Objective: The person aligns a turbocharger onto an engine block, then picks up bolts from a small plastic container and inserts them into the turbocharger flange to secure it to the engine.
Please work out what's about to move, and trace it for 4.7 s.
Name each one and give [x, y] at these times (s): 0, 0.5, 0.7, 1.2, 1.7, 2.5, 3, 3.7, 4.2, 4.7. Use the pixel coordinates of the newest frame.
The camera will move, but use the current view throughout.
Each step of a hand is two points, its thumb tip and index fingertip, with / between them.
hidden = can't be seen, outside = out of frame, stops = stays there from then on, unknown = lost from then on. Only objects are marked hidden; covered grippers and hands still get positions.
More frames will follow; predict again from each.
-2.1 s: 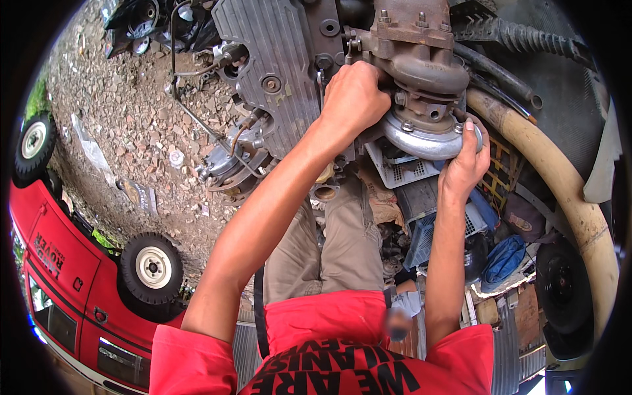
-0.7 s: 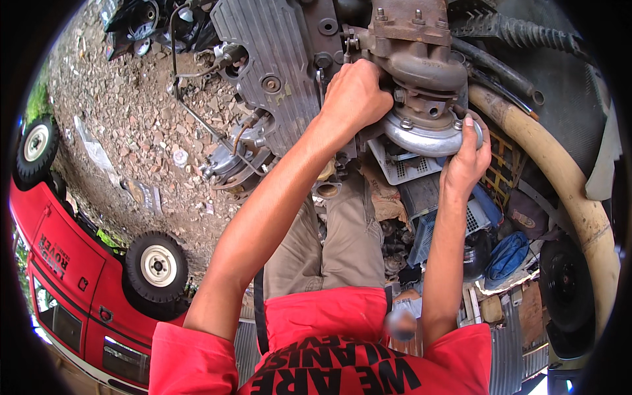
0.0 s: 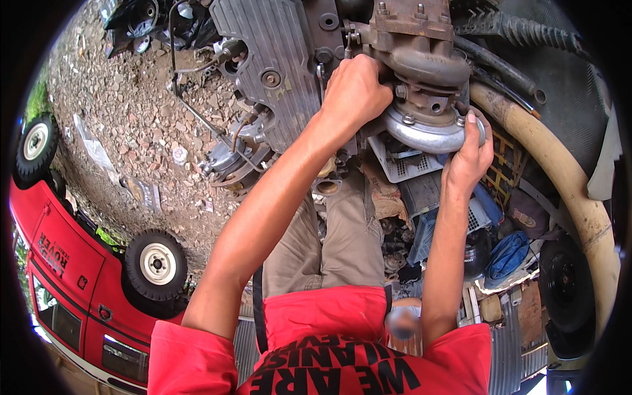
left hand: [381, 86]/[378, 76] [382, 102]/[383, 92] [380, 94]/[382, 89] [372, 100]/[379, 90] [341, 91]/[360, 83] [331, 154]/[349, 148] unknown
right hand: [471, 115]/[467, 108] [472, 115]/[468, 107] [472, 116]/[468, 107] [474, 115]/[470, 107] [511, 153]/[481, 121] [381, 107]/[388, 105] [382, 104]/[387, 103] [373, 149]/[376, 140] [377, 157]/[379, 144] [399, 165]/[397, 158]

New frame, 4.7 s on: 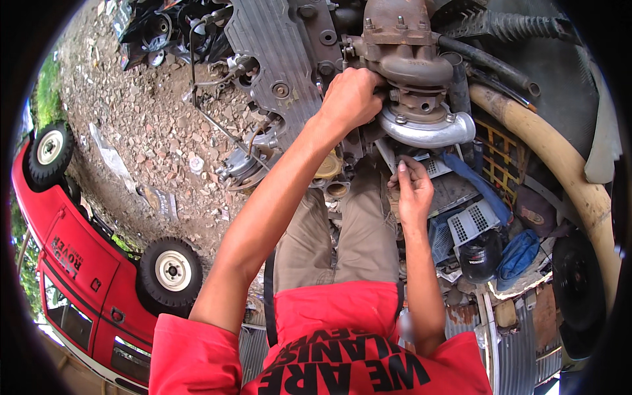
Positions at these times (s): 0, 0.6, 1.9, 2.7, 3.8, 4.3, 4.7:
left hand: [375, 95]/[382, 85] [371, 94]/[374, 85] stops
right hand: [402, 165]/[400, 159] [458, 153]/[450, 140] [439, 144]/[427, 115] stops

